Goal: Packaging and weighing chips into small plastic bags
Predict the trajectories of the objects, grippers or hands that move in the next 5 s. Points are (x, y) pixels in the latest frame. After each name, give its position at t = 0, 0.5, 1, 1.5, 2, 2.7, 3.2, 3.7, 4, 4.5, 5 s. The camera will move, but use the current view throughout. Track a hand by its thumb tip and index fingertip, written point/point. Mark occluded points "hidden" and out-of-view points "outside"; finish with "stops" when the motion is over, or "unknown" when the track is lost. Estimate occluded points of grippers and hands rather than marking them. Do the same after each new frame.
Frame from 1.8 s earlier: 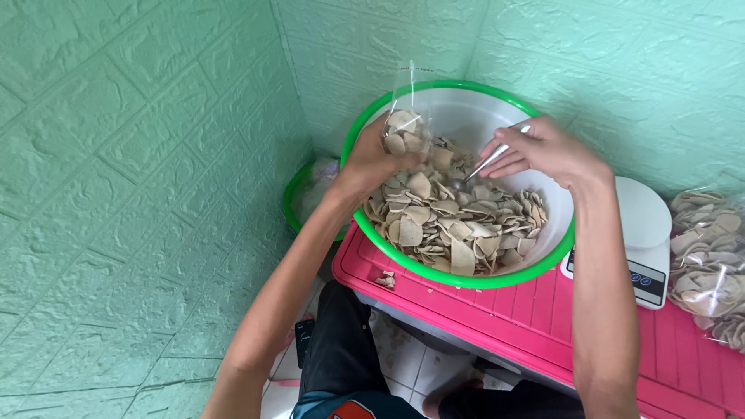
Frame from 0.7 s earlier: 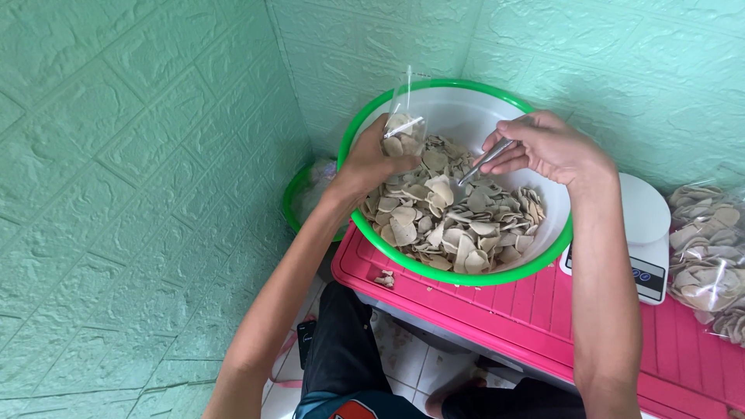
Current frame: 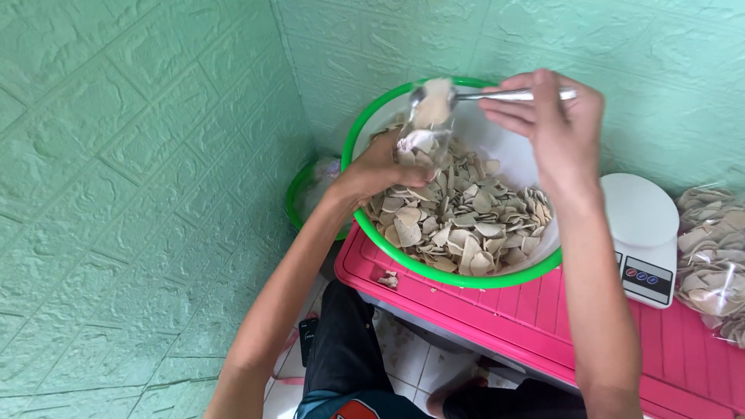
metal spoon: (495, 95) (522, 132) (508, 153) (509, 156) (516, 131) (543, 89) (501, 156) (510, 144) (533, 102) (532, 94) (494, 153)
small clear plastic bag of chips: (425, 132) (417, 124) (414, 120) (413, 120) (417, 132) (413, 122) (410, 116) (413, 121) (428, 135) (417, 126) (412, 123)
left hand: (434, 178)/(437, 138) (431, 156)/(431, 141) (432, 153)/(430, 128) (431, 153)/(425, 134) (429, 169)/(428, 134) (431, 154)/(428, 131) (430, 146)/(426, 123) (427, 158)/(425, 124) (435, 172)/(435, 138) (432, 152)/(429, 124) (429, 146)/(427, 128)
right hand: (537, 70)/(505, 87) (535, 107)/(521, 119) (511, 126)/(504, 146) (513, 126)/(507, 145) (539, 97)/(524, 115) (576, 66)/(551, 77) (502, 131)/(493, 154) (522, 117)/(511, 134) (579, 68)/(551, 88) (567, 72)/(544, 82) (503, 126)/(489, 149)

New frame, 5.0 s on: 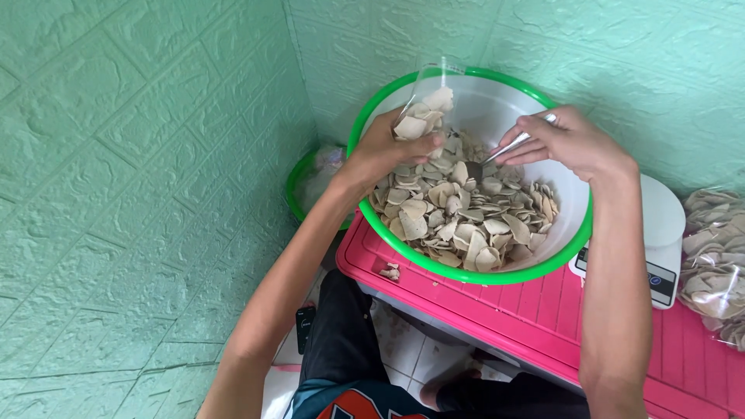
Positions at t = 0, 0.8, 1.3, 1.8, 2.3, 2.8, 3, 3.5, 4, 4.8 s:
metal spoon: (506, 148) (508, 155) (542, 94) (564, 69) (510, 153) (509, 156) (495, 165) (501, 167) (526, 119) (550, 78)
small clear plastic bag of chips: (425, 113) (427, 117) (440, 133) (426, 115) (421, 109) (422, 110) (422, 111) (427, 116) (432, 129) (424, 123)
left hand: (442, 138)/(440, 119) (437, 151)/(437, 121) (442, 167)/(447, 131) (446, 140)/(445, 120) (439, 149)/(434, 112) (441, 142)/(436, 121) (443, 144)/(439, 123) (444, 151)/(439, 119) (441, 167)/(423, 114) (443, 151)/(446, 135)
right hand: (518, 120)/(501, 143) (522, 126)/(509, 143) (591, 63)/(557, 85) (620, 42)/(577, 62) (520, 118)/(507, 146) (519, 123)/(508, 149) (500, 140)/(490, 165) (512, 131)/(502, 153) (553, 94)/(537, 106) (599, 51)/(564, 70)

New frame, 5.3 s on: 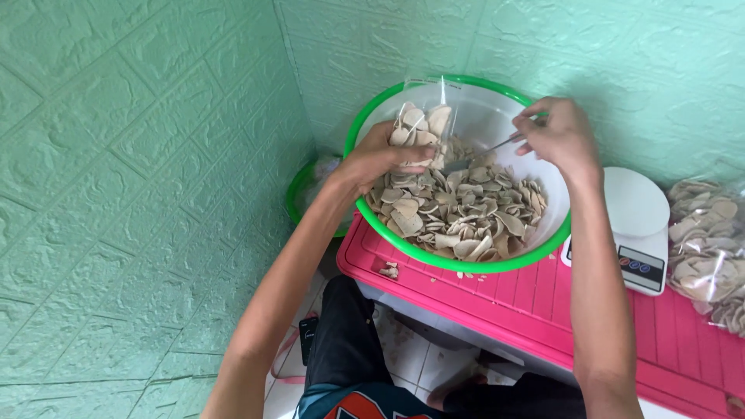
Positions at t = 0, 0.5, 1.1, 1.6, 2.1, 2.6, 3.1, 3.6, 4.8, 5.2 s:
metal spoon: (491, 148) (482, 154) (472, 162) stops
small clear plastic bag of chips: (423, 128) (508, 147) (713, 189) (680, 216) (660, 212) (657, 212) (655, 212) (657, 213) (699, 206) (743, 236)
left hand: (438, 156)/(430, 133) (490, 162)/(490, 141) (680, 197)/(666, 170) (649, 196)/(640, 173) (660, 184)/(626, 155) (659, 182)/(626, 159) (655, 182)/(625, 158) (656, 193)/(624, 163) (654, 206)/(668, 181) (716, 213)/(715, 196)
right hand: (517, 122)/(518, 118) (532, 173)/(541, 140) (662, 199)/(668, 206) (659, 213)/(689, 208) (709, 213)/(731, 205) (712, 215)/(729, 205) (711, 215)/(727, 205) (697, 213)/(718, 210) (638, 214)/(709, 197) (659, 233)/outside

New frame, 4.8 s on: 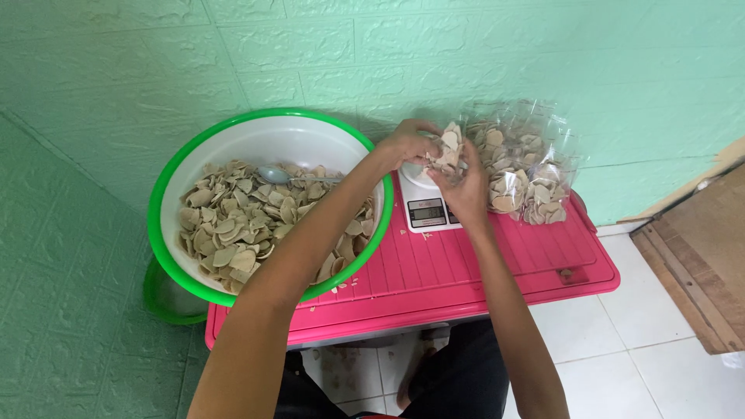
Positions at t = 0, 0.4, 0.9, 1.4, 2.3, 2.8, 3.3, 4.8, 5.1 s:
small clear plastic bag of chips: (448, 149) (472, 162) (518, 198) (518, 206) (519, 209) (509, 214) (477, 244) stops
left hand: (442, 156)/(444, 132) (467, 147)/(466, 133) (461, 149)/(462, 139) (458, 148)/(461, 137) (451, 127)/(458, 113) (405, 98)/(413, 93) (190, 151)/(199, 136) (196, 278)/(192, 279) (153, 276)/(155, 274)
right hand: (426, 170)/(460, 137) (445, 178)/(490, 138) (485, 225)/(547, 189) (488, 224)/(556, 197) (495, 234)/(550, 212) (484, 225)/(535, 203) (224, 191)/(215, 143) (144, 269)/(154, 269) (126, 255)/(141, 246)

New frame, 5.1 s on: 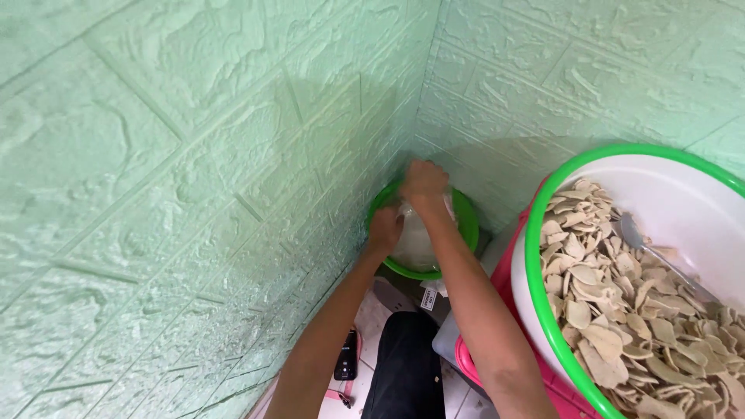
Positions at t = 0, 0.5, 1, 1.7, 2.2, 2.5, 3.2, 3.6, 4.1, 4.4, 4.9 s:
small clear plastic bag: (406, 209) (411, 202) (425, 190) outside (744, 232) (732, 260) (732, 278) (728, 295) (736, 298) outside (730, 304)
left hand: (402, 210)/(400, 207) (399, 189)/(401, 188) (405, 157)/(407, 147) outside (697, 202)/(687, 214) outside (721, 268)/(742, 255) outside/(718, 272) outside/(740, 272) outside outside
right hand: (404, 182)/(415, 181) (425, 161)/(435, 144) (443, 215)/(437, 194) outside outside outside outside (726, 280)/outside outside (720, 299)/(710, 288) (689, 311)/(662, 301)

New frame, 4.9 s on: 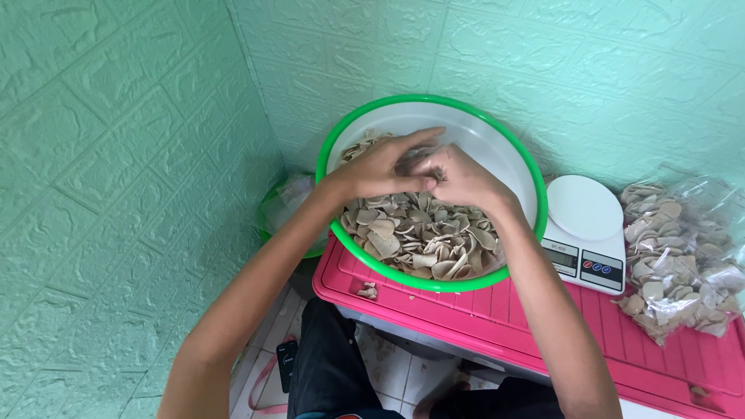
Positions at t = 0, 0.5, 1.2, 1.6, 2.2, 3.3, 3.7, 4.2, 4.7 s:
metal spoon: (440, 172) (440, 172) (452, 147) (441, 136) (453, 151) (475, 121) (465, 119) (481, 86) (457, 155)
small clear plastic bag: (416, 162) (418, 144) (416, 145) (413, 146) (414, 144) (408, 135) (407, 142) (401, 125) (390, 122)
left hand: (433, 186)/(448, 127) (410, 173)/(422, 126) (409, 167)/(413, 121) (406, 165)/(413, 123) (406, 166)/(411, 122) (405, 163)/(395, 109) (408, 163)/(402, 108) (410, 155)/(406, 108) (406, 150)/(391, 106)
right hand: (418, 182)/(402, 181) (467, 143)/(451, 146) (463, 150)/(465, 148) (442, 130)/(440, 126) (455, 129)/(445, 151) (514, 105)/(494, 110) (503, 101)/(484, 109) (519, 85)/(498, 84) (463, 132)/(452, 149)

